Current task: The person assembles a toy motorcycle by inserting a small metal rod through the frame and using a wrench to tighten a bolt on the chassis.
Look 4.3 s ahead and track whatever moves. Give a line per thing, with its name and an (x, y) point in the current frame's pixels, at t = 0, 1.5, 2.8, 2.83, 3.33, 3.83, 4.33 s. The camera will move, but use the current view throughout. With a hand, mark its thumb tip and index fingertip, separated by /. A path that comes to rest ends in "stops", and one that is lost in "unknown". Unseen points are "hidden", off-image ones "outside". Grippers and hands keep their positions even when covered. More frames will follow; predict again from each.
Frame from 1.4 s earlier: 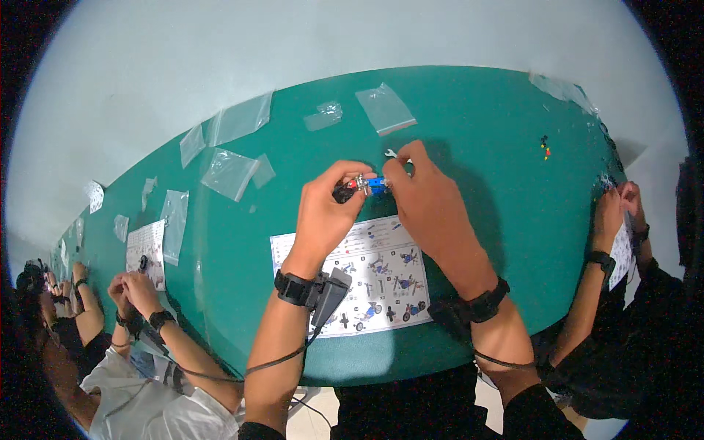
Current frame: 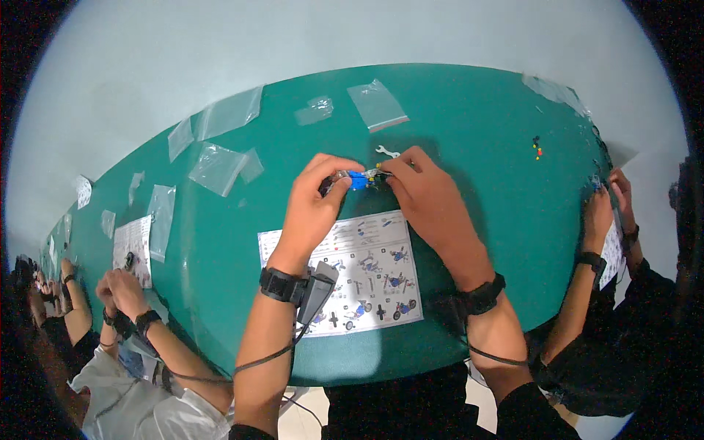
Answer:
L-shaped metal rod (hex key): (384, 174) (376, 173) (379, 171) (379, 171) (381, 172) (372, 180) (370, 188)
left hand: (349, 184)/(356, 172) (365, 188)/(366, 167) (351, 175)/(343, 167) (351, 174)/(343, 167) (350, 173)/(343, 168) (354, 176)/(347, 169) (354, 179)/(348, 168)
right hand: (394, 180)/(388, 167) (379, 180)/(381, 170) (390, 164)/(388, 166) (389, 165)/(388, 167) (386, 173)/(388, 171) (384, 188)/(388, 182) (383, 188)/(387, 186)

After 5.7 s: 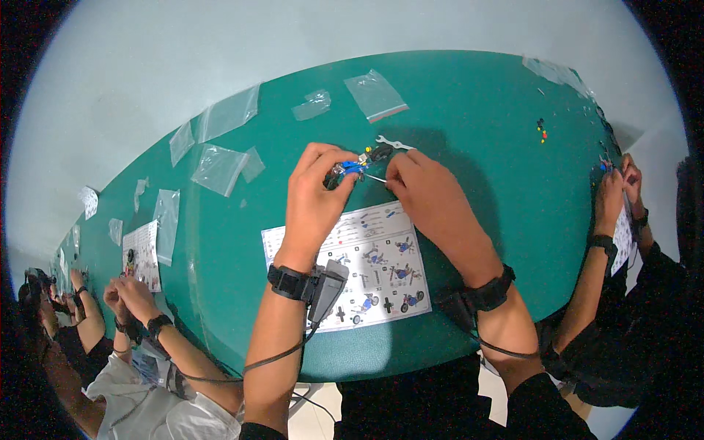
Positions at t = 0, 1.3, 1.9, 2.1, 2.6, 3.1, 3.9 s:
left hand: (354, 176)/(353, 159) (357, 179)/(358, 164) (360, 190)/(362, 157) (354, 183)/(350, 148) (291, 161)/(300, 160) (299, 175)/(308, 169) (327, 192)/(320, 182)
right hand: (391, 181)/(395, 175) (384, 183)/(379, 177) (401, 173)/(397, 164) (406, 162)/(405, 150) (412, 148)/(410, 138) (408, 154)/(396, 138) (380, 173)/(362, 144)

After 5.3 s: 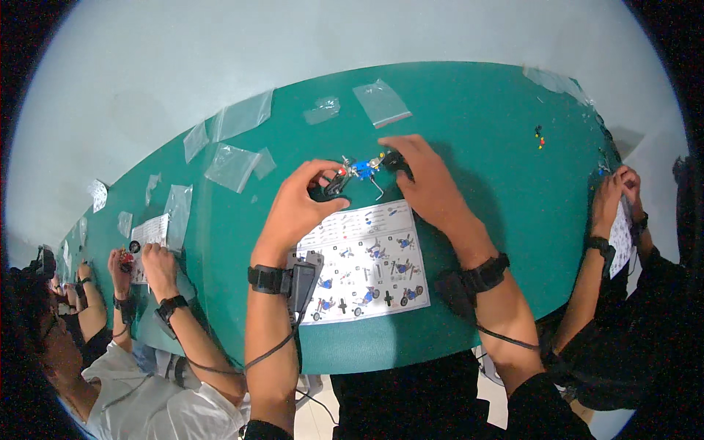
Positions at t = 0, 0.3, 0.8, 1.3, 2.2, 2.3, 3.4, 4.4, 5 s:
blue toy motorcycle: (363, 169) (365, 170) (366, 170) (362, 173) (364, 177) (362, 177) (353, 157) stops
L-shaped metal rod (hex key): (377, 188) (380, 187) (380, 187) (377, 189) (377, 195) (375, 196) (369, 189) (365, 188) (388, 175)
left hand: (346, 205)/(340, 171) (344, 203)/(340, 171) (344, 201)/(338, 171) (343, 192)/(339, 176) (345, 191)/(343, 168) (343, 191)/(341, 169) (337, 169)/(328, 156) stops
right hand: (401, 170)/(387, 137) (416, 164)/(406, 142) (416, 165)/(414, 151) (395, 170)/(396, 156) (409, 178)/(407, 168) (405, 181)/(403, 170) (382, 163)/(382, 149) (380, 187)/(383, 185) (396, 184)/(405, 172)

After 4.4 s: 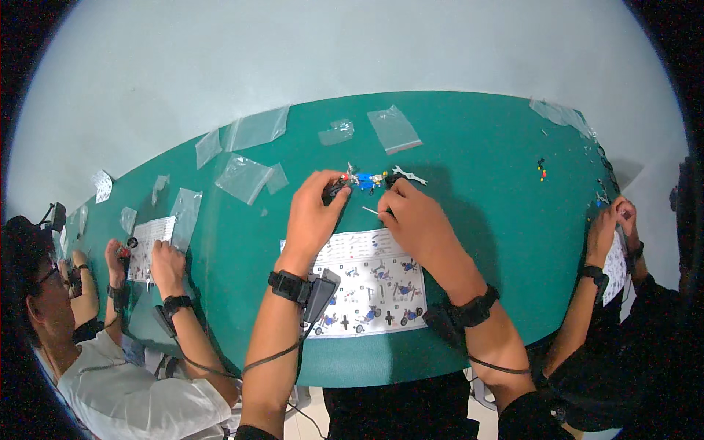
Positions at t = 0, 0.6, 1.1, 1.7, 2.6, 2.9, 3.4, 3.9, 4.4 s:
L-shaped metal rod (hex key): (372, 211) (394, 201) (407, 200) (408, 203) (408, 198) (409, 197) (397, 182) (421, 164) (405, 178)
right hand: (387, 211)/(389, 209) (401, 209)/(410, 199) (403, 202)/(407, 192) (403, 202)/(405, 194) (403, 200)/(404, 192) (400, 197)/(400, 187) (401, 184)/(400, 178) (429, 161)/(423, 158) (399, 180)/(399, 171)

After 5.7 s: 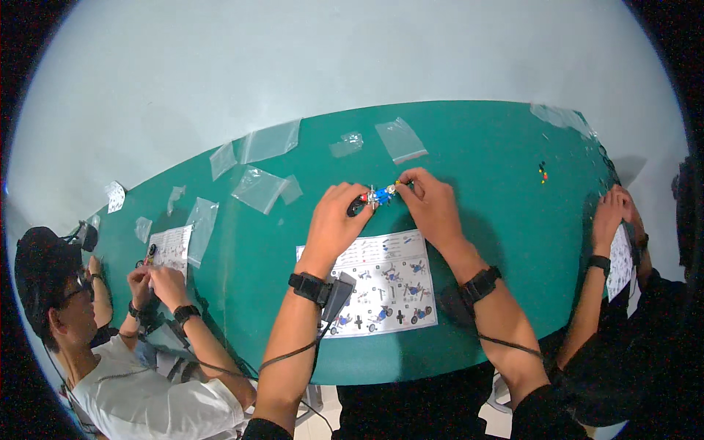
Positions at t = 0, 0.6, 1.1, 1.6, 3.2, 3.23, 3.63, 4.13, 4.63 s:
L-shaped metal rod (hex key): (404, 185) (402, 184) (402, 183) (406, 187) (411, 204) stops
left hand: (371, 207)/(365, 196) (371, 208)/(368, 197) (375, 209)/(367, 199) (373, 202)/(360, 197) (362, 220)/(361, 187) (357, 221)/(356, 186) (332, 409)/(330, 412) (314, 394)/(315, 401) (300, 394)/(302, 403)
right hand: (400, 188)/(405, 184) (400, 187)/(403, 182) (398, 186)/(400, 181) (397, 191)/(405, 184) (403, 203)/(399, 162) (399, 205)/(393, 165) (384, 217)/(374, 174) (385, 220)/(382, 175) (382, 219)/(379, 179)

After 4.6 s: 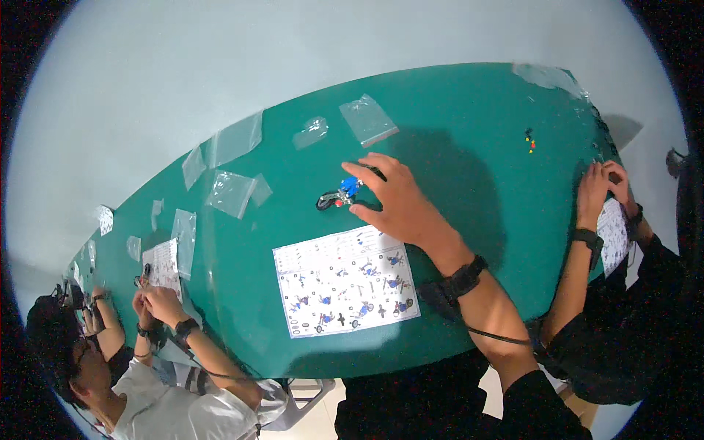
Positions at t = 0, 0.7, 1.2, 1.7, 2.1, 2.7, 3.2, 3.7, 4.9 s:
blue toy motorcycle: (349, 188) (349, 188) (349, 188) (355, 189) (352, 191) (350, 192) (359, 186) (357, 182) (359, 163)
left hand: (304, 383)/(307, 391) (322, 408)/(315, 416) (289, 191)/(301, 191) (326, 173)/(334, 177) (329, 175)/(337, 179) (296, 165)/(313, 164) (354, 183)/(345, 173) (358, 189)/(344, 175) (358, 166)/(341, 167)
right hand: (357, 207)/(348, 166) (361, 205)/(350, 167) (362, 206)/(353, 176) (372, 192)/(360, 174) (371, 191)/(364, 180) (368, 190)/(367, 180) (371, 181)/(372, 171) (383, 173)/(385, 160) (407, 162)/(408, 156)

